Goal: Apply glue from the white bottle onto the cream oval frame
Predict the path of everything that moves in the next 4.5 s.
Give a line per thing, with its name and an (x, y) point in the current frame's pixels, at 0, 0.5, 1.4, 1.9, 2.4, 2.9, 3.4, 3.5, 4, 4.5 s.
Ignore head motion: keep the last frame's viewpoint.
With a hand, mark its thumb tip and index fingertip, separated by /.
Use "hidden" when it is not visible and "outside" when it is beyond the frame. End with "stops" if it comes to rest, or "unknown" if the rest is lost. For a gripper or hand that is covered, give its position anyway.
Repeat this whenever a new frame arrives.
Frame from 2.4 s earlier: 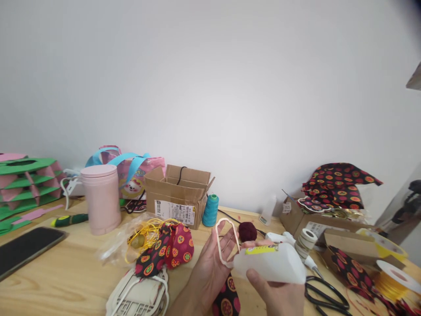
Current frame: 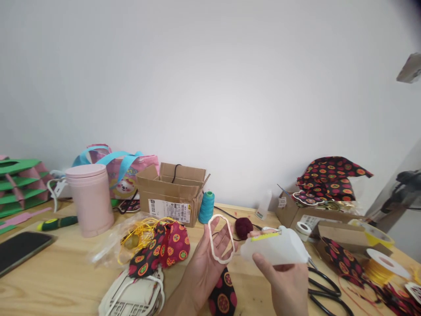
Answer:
cream oval frame: (221, 239) (224, 241) (225, 241) (227, 244) (230, 247) (229, 245) (238, 258) (240, 260) (241, 263) (231, 250)
white glue bottle with yellow label: (274, 247) (279, 246) (266, 265) (267, 262) (271, 260) (269, 266) (280, 254) (283, 252) (283, 252) (298, 233)
left hand: (211, 226)/(217, 217) (212, 226)/(219, 218) (213, 226)/(219, 218) (217, 229)/(224, 222) (219, 230)/(228, 224) (219, 229)/(226, 221) (227, 235)/(239, 230) (228, 238)/(242, 234) (230, 240)/(242, 236) (217, 232)/(230, 226)
right hand: (255, 249)/(261, 231) (257, 248)/(265, 231) (244, 268)/(250, 247) (245, 265)/(254, 245) (247, 260)/(258, 239) (248, 271)/(254, 247) (257, 252)/(266, 235) (259, 248)/(270, 228) (261, 249)/(268, 231) (292, 227)/(290, 216)

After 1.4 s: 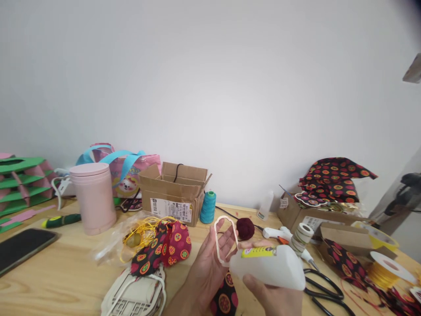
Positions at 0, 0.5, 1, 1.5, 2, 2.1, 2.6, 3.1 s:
cream oval frame: (226, 241) (229, 244) (232, 247) (231, 245) (240, 258) (242, 260) (243, 263) (232, 251)
white glue bottle with yellow label: (268, 266) (269, 264) (273, 261) (271, 267) (282, 255) (285, 253) (286, 253) (301, 235)
left hand: (215, 226)/(221, 218) (219, 229)/(225, 222) (221, 230)/(230, 224) (221, 228)/(228, 221) (228, 235)/(240, 230) (230, 238)/(243, 234) (231, 240)/(244, 236) (219, 232)/(232, 226)
right hand: (246, 269)/(252, 248) (248, 266)/(256, 246) (249, 260)/(260, 240) (251, 272)/(257, 248) (259, 253)/(269, 236) (261, 249)/(273, 229) (263, 250)/(271, 232) (294, 228)/(293, 217)

